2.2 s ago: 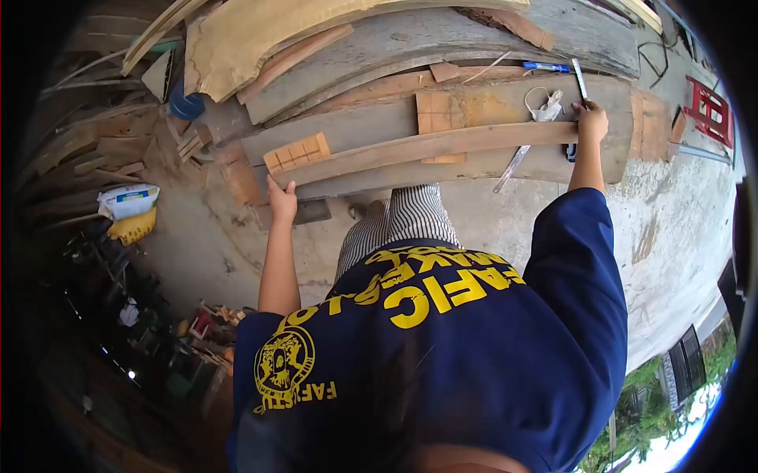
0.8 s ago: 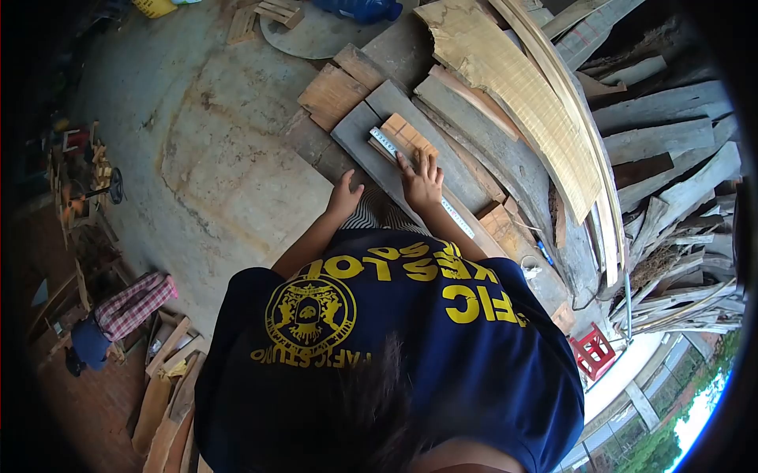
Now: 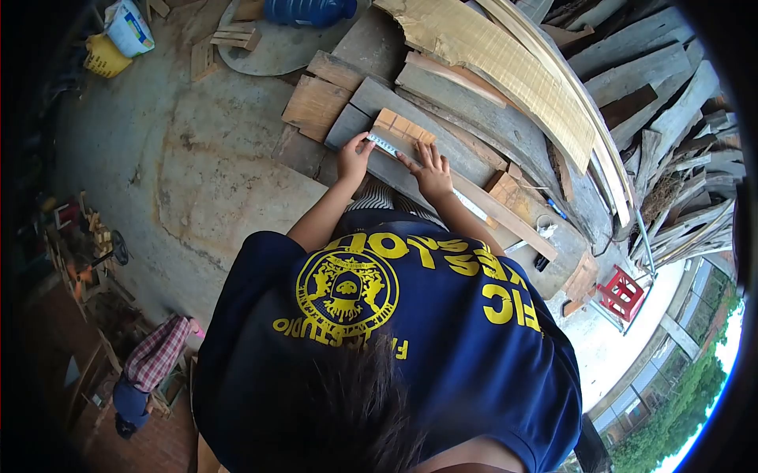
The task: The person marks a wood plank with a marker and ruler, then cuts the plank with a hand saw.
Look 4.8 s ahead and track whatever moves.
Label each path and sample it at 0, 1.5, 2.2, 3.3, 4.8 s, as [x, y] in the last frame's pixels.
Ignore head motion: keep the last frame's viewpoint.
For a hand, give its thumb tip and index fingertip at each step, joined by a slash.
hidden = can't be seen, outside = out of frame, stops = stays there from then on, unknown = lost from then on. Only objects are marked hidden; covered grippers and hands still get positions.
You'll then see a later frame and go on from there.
metal ruler: [429, 179] [423, 168] [445, 182] [449, 182] [442, 176]
blue marker: [557, 208] [557, 208] [557, 208] [548, 201] [511, 194]
left hand: [374, 143]/[366, 134] [368, 136]/[365, 134] [441, 212]/[463, 192] [429, 201]/[459, 189] [427, 183]/[431, 170]
right hand: [416, 172]/[398, 154] [462, 223]/[477, 192] [510, 220]/[513, 206] [554, 205]/[553, 200] [512, 203]/[510, 183]

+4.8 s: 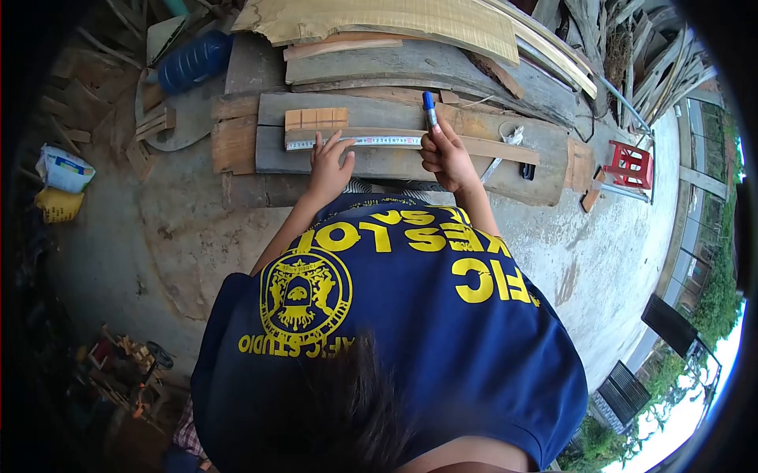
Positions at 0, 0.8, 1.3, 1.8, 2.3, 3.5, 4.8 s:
blue marker: [432, 118] [350, 135] [347, 138] [373, 148] [373, 146] [371, 147] [378, 150]
left hand: [352, 155]/[350, 141] [327, 128]/[335, 115] [324, 122]/[324, 128] [376, 122]/[358, 135] [387, 124]/[363, 140] [404, 174]/[366, 137] [385, 195]/[353, 164]
right hand: [436, 126]/[427, 108] [364, 150]/[368, 130] [373, 164]/[373, 147] [390, 181]/[389, 159] [393, 162]/[390, 142] [393, 144]/[404, 134] [411, 156]/[413, 137]

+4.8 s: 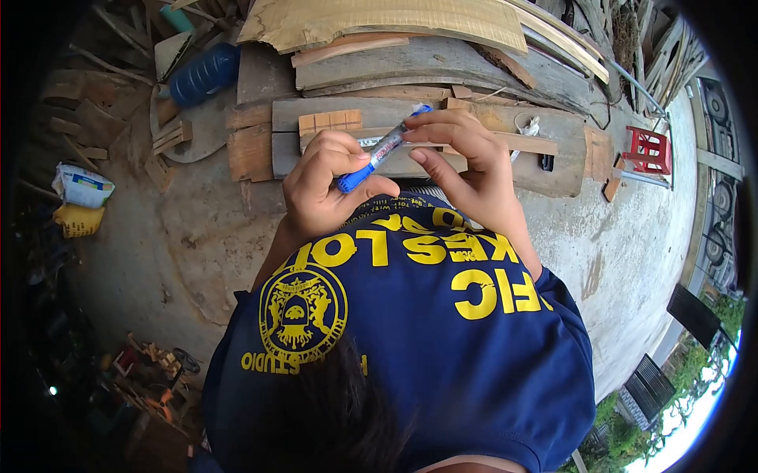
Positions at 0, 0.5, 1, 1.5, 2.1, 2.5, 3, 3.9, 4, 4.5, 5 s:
blue marker: [385, 148] [397, 148] [399, 136] [396, 138] [386, 146] [405, 150] [402, 145] [413, 140] [411, 139] [396, 150] [396, 157]
left hand: [396, 193]/[360, 164] [405, 198]/[378, 173] [408, 181]/[377, 167] [405, 176]/[375, 159] [402, 171]/[386, 136] [408, 158]/[393, 142] [396, 152]/[394, 146] [379, 158]/[380, 164] [375, 159]/[377, 167] [384, 161]/[378, 156] [393, 168]/[377, 148]
right hand: [418, 152]/[419, 132] [412, 170]/[409, 156] [413, 146]/[421, 133] [422, 140]/[420, 124] [419, 165]/[422, 154] [424, 149]/[430, 137] [418, 138]/[419, 134] [508, 85]/[509, 82] [499, 77]/[505, 69] [416, 159]/[414, 134] [427, 137]/[428, 136]

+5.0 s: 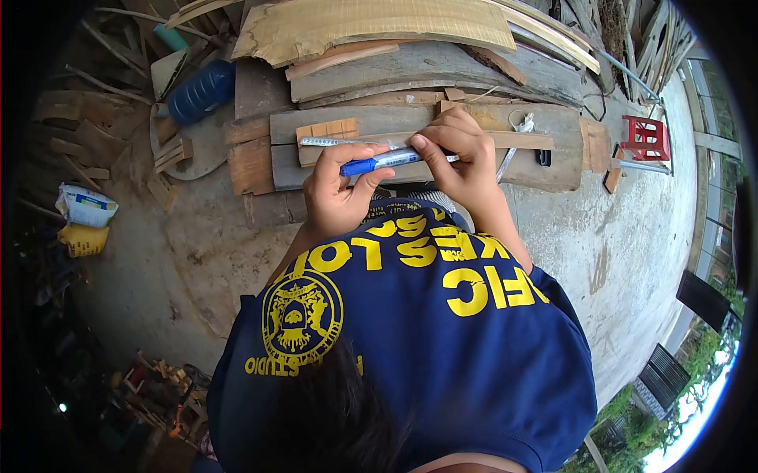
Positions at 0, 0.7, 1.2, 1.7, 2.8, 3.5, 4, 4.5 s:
metal ruler: [379, 145] [379, 145] [379, 145] [379, 145] [379, 145] [379, 145] [379, 145] [365, 130]
blue marker: [388, 160] [375, 139] [399, 120] [466, 125] [459, 135] [543, 116] [623, 106] [452, 140]
left hand: [387, 171]/[370, 152] [359, 154]/[338, 136] [171, 229]/[125, 156] unknown
right hand: [417, 138]/[418, 137] [405, 119]/[390, 106] [421, 126]/[422, 108] [462, 128]/[468, 120] [455, 125]/[455, 131] [424, 163]/[423, 172] [630, 109]/[625, 91] [453, 148]/[469, 139]

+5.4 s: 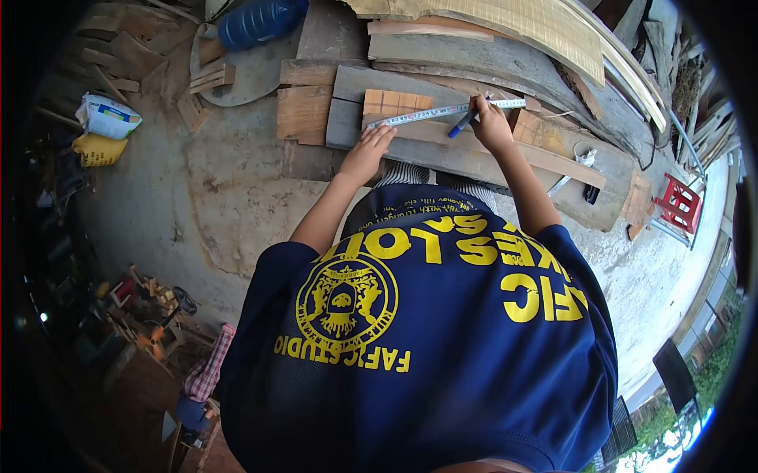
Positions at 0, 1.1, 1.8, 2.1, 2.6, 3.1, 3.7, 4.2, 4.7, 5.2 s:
metal ruler: [445, 111] [440, 133] stops
blue marker: [467, 118] [464, 137] [460, 104] [425, 108] [427, 104] [437, 103] [440, 110] [435, 110] [433, 116] [462, 115]
right hand: [472, 119]/[475, 106] [471, 138]/[475, 124] [451, 97]/[436, 104] [406, 115]/[406, 109] [407, 110]/[409, 117] [409, 111]/[412, 112] [419, 113]/[423, 115] [414, 111]/[419, 115] [411, 117]/[417, 120] [444, 106]/[450, 109]

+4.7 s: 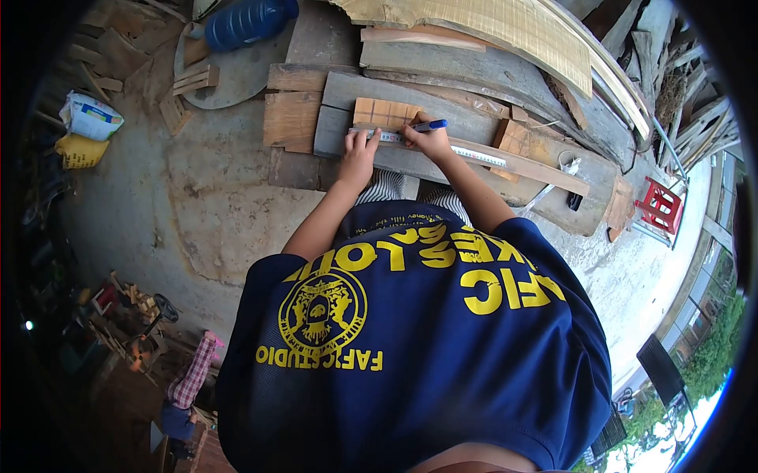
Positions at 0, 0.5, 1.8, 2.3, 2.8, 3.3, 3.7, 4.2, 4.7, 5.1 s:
blue marker: [424, 127] [453, 126] [466, 136] [461, 140] [461, 138] [468, 143] [483, 149] [498, 153] [497, 155] [507, 162]
right hand: [401, 128]/[408, 130] [435, 117]/[441, 120] [450, 131]/[453, 136] [445, 136]/[449, 139] [446, 135]/[450, 139] [451, 138]/[455, 142] [468, 140]/[472, 145] [484, 145]/[487, 151] [482, 146]/[487, 153] [493, 150]/[496, 156]

